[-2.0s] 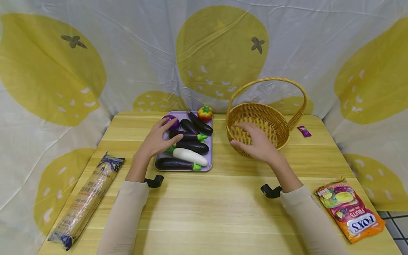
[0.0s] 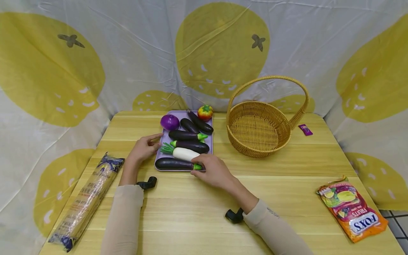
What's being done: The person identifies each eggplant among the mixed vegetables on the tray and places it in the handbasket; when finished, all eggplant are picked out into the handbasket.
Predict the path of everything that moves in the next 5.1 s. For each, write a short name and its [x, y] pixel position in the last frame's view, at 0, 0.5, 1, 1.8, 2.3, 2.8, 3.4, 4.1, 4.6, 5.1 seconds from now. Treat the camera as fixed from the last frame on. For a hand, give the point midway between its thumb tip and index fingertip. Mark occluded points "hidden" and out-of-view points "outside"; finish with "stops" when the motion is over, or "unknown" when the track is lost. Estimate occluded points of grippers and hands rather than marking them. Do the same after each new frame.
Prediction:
dark purple eggplant with green stem: [176, 164] [175, 164] [177, 164] [204, 147] [235, 132] [253, 123] [251, 118] stops
right hand: [187, 168] [184, 167] [187, 165] [216, 152] [245, 138] [264, 127] [260, 121] [260, 120] [256, 123] [233, 133]

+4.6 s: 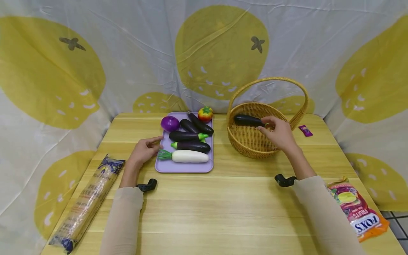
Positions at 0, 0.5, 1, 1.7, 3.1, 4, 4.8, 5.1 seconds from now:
dark purple eggplant with green stem: [193, 147] [193, 147] [193, 147] [193, 147] [191, 147] [196, 145] [219, 135] [232, 130]
right hand: [256, 124] [233, 134] [212, 144] [203, 146] [196, 147] [202, 144] [227, 135] [240, 131]

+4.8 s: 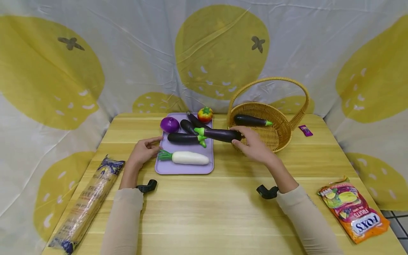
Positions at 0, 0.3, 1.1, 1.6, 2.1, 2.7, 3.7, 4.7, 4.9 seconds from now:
dark purple eggplant with green stem: [221, 135] [234, 130] [256, 127] stops
right hand: [227, 136] [241, 132] [262, 127] [260, 126] [259, 124] [255, 125] [211, 137] [197, 138] [196, 138]

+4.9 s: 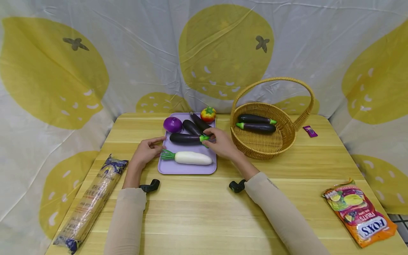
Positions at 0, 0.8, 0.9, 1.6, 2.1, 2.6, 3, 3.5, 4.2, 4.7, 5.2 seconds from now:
dark purple eggplant with green stem: [187, 139] [186, 140] [186, 141] [194, 137] [211, 131] [244, 127] [255, 129] stops
right hand: [199, 138] [196, 139] [196, 139] [206, 138] [225, 133] [257, 130] [268, 132] [265, 133] [262, 130] [248, 128] [219, 134]

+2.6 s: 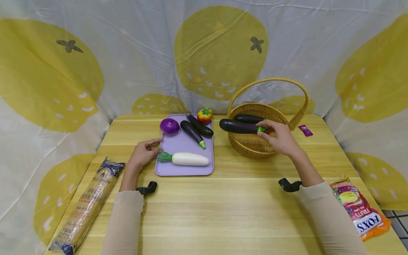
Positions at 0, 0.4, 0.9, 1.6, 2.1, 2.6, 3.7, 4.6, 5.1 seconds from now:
dark purple eggplant with green stem: [240, 127] [251, 129] stops
right hand: [254, 130] [264, 131] [261, 133] [258, 129] [245, 128] [216, 134] [197, 140] stops

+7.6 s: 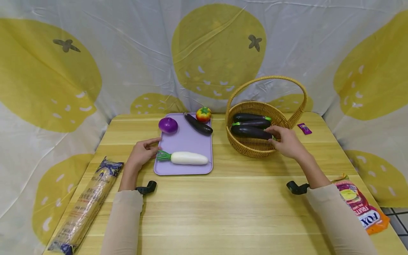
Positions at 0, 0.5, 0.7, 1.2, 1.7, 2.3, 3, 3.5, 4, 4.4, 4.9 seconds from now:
dark purple eggplant with green stem: [252, 132] [252, 137] [251, 140] stops
right hand: [264, 136] [261, 138] [260, 137] [257, 134] [243, 129] [212, 132] [200, 129] stops

